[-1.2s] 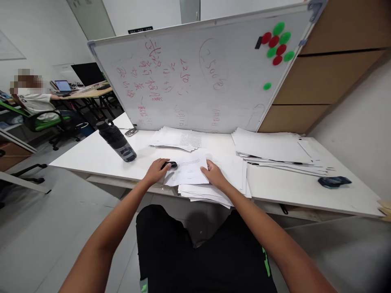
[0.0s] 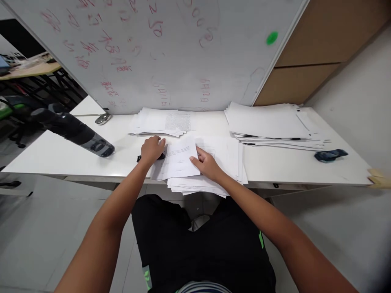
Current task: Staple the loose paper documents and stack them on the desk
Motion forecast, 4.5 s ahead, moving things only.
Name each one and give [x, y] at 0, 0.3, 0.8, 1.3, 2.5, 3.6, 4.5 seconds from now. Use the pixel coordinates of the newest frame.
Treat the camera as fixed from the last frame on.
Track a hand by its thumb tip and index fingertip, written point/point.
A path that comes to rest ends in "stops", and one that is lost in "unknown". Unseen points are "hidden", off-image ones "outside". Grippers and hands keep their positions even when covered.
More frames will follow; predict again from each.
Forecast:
paper document with lines of text: [179, 159] [177, 160] [170, 162] [169, 162] [196, 158] [199, 163] [199, 163]
left hand: [163, 138]/[161, 140] [142, 144]/[147, 145] [147, 151]/[148, 158] [147, 151]/[149, 158] [145, 150]/[146, 158] [158, 135]/[157, 134] [191, 128]/[188, 131]

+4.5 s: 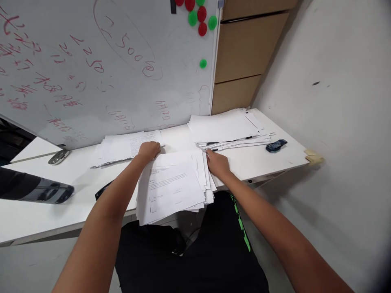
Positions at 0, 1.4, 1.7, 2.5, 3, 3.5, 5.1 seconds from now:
paper document with a printed table: hidden hidden hidden [125, 266] [132, 259] [137, 249] [165, 196]
paper document with printed boxes and a blank back: hidden [166, 198] [175, 196] [189, 214] [192, 208] [196, 205] [120, 162]
left hand: [159, 148]/[157, 152] [116, 220]/[122, 215] [127, 220]/[129, 215] [121, 252]/[134, 239] [123, 249]/[129, 233] [104, 260]/[113, 243] [138, 201]/[142, 195]
right hand: [206, 156]/[208, 156] [194, 209]/[186, 197] [196, 202]/[193, 190] [200, 215]/[205, 186] [206, 207]/[209, 198] [210, 197]/[213, 191] [189, 185]/[195, 166]

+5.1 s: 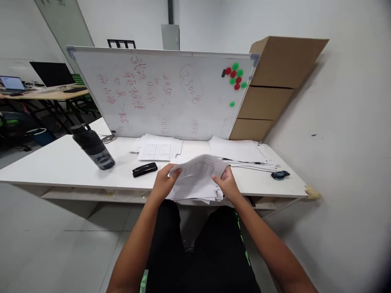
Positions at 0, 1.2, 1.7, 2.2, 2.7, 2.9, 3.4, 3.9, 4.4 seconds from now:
paper document with a printed table: [195, 175] [183, 169] [181, 167] [174, 166] [169, 172] [167, 173] [168, 172] [167, 171] [175, 159]
left hand: [182, 170]/[182, 169] [148, 171]/[145, 168] [148, 171]/[144, 168] [148, 171]/[144, 168] [150, 172]/[146, 167] [150, 172]/[146, 166] [157, 155]/[154, 162] [147, 155]/[148, 164] [141, 166]/[144, 172]
right hand: [213, 173]/[218, 164] [200, 163]/[201, 162] [194, 161]/[195, 159] [188, 159]/[190, 158] [180, 163]/[184, 159] [180, 164]/[184, 160] [183, 163]/[184, 159] [181, 164]/[182, 159] [186, 154]/[188, 156]

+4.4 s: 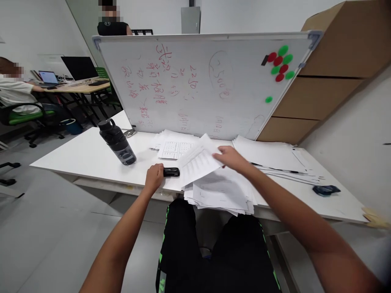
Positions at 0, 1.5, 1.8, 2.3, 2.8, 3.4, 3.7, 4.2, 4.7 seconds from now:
paper document with a printed table: [199, 161] [214, 188] stops
paper document with printed boxes and a blank back: [175, 150] [190, 131] [221, 137] [227, 153] [223, 164] [218, 165] [228, 175] [215, 181] [189, 175]
left hand: [162, 164]/[164, 171] [160, 165]/[162, 173] [160, 163]/[158, 164] [217, 165]/[214, 156] [217, 169]/[210, 160] [215, 168]/[212, 167] [223, 180]/[219, 177] [166, 173]/[164, 165] [164, 174]/[162, 167]
right hand: [213, 157]/[215, 160] [199, 135]/[201, 138] [239, 153]/[235, 155] [258, 169]/[252, 162] [235, 177]/[239, 165] [245, 186]/[247, 173] [236, 190]/[234, 184] [236, 189]/[233, 187] [208, 182]/[204, 179]

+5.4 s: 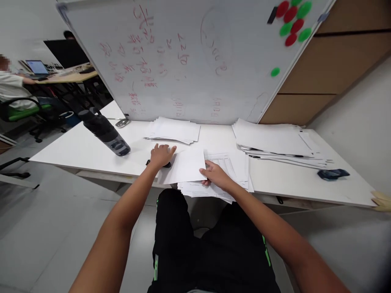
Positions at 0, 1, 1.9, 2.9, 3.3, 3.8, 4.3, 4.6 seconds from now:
paper document with printed boxes and a blank back: [185, 166] [182, 165] [199, 165] [199, 165] [199, 165] [199, 165] hidden hidden
paper document with a printed table: hidden hidden hidden [172, 129] [176, 129] [176, 55] [203, 167] [208, 166]
left hand: [174, 147]/[169, 146] [152, 154]/[156, 160] [151, 154]/[155, 158] [151, 154]/[155, 159] [151, 154]/[155, 159] [151, 154]/[154, 159] [156, 154]/[158, 151] [193, 170]/[189, 158]
right hand: [199, 169]/[197, 163] [198, 168]/[196, 167] [202, 139]/[205, 131] [181, 138]/[183, 137] [187, 135]/[185, 136] [190, 72]/[191, 82] [221, 159]/[224, 164] [229, 154]/[226, 156]

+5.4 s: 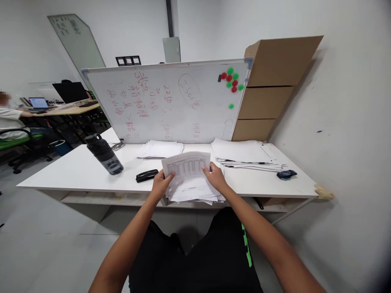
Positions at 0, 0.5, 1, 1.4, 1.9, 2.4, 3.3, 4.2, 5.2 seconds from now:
paper document with a printed table: [186, 167] [179, 167] [178, 174] [174, 172] [168, 177] [169, 177] [170, 173] [171, 173] [167, 176]
left hand: [174, 172]/[173, 170] [165, 168]/[165, 169] [153, 177]/[150, 173] [152, 177]/[149, 173] [153, 177]/[149, 173] [149, 166]/[150, 168] [157, 164]/[156, 163] [159, 163]/[156, 163] [147, 175]/[146, 175]
right hand: [203, 167]/[207, 170] [196, 164]/[196, 165] [193, 169]/[192, 169] [188, 166]/[187, 165] [179, 169]/[179, 171] [182, 170]/[180, 165] [183, 170]/[180, 165] [183, 171]/[180, 166] [180, 171]/[181, 173]

